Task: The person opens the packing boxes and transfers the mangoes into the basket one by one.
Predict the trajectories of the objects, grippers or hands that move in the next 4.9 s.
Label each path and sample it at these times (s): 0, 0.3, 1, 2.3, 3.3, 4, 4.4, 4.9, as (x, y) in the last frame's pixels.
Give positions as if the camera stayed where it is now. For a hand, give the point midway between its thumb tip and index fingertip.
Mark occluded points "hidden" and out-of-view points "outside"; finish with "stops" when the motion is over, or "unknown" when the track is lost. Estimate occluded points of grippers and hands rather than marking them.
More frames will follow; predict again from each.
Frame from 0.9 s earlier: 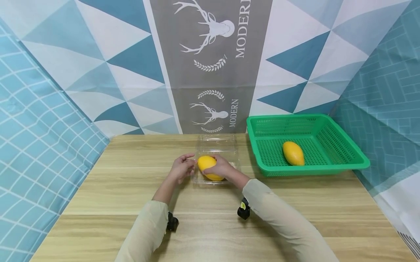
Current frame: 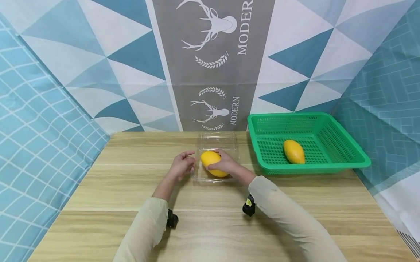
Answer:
yellow mango: (214, 164) (215, 163) (217, 158) (221, 153) (224, 149) (228, 145) (231, 144) (234, 143)
right hand: (205, 160) (206, 159) (208, 155) (213, 148) (217, 143) (221, 140) (223, 138) (225, 137)

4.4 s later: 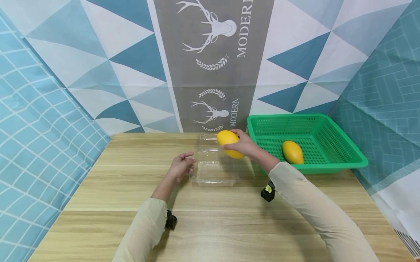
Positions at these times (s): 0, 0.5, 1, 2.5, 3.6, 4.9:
yellow mango: (231, 144) (234, 144) (237, 143) (243, 140) (250, 138) (256, 138)
right hand: (223, 139) (225, 138) (230, 136) (236, 134) (243, 132) (250, 131)

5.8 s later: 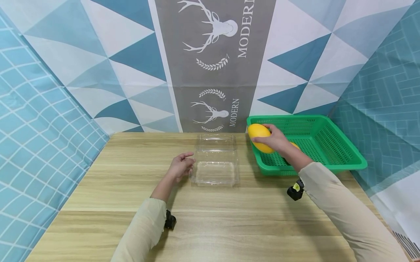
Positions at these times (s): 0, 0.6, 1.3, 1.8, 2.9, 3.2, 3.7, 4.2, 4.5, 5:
yellow mango: (262, 138) (265, 138) (270, 137) (273, 138) (282, 138) (285, 138) (288, 138) (292, 138) (294, 139) (298, 140)
right hand: (256, 132) (260, 131) (264, 130) (268, 131) (277, 130) (281, 130) (284, 130) (288, 130) (291, 131) (294, 132)

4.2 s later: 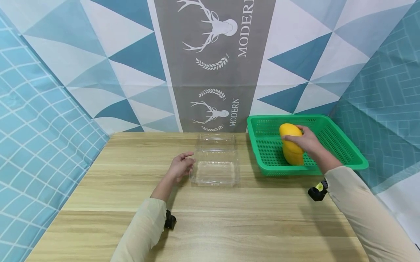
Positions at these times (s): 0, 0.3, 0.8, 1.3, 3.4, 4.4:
yellow mango: (293, 138) (295, 139) (298, 140) (301, 141) (313, 146) (315, 147)
right hand: (289, 130) (291, 131) (295, 132) (297, 133) (310, 138) (312, 140)

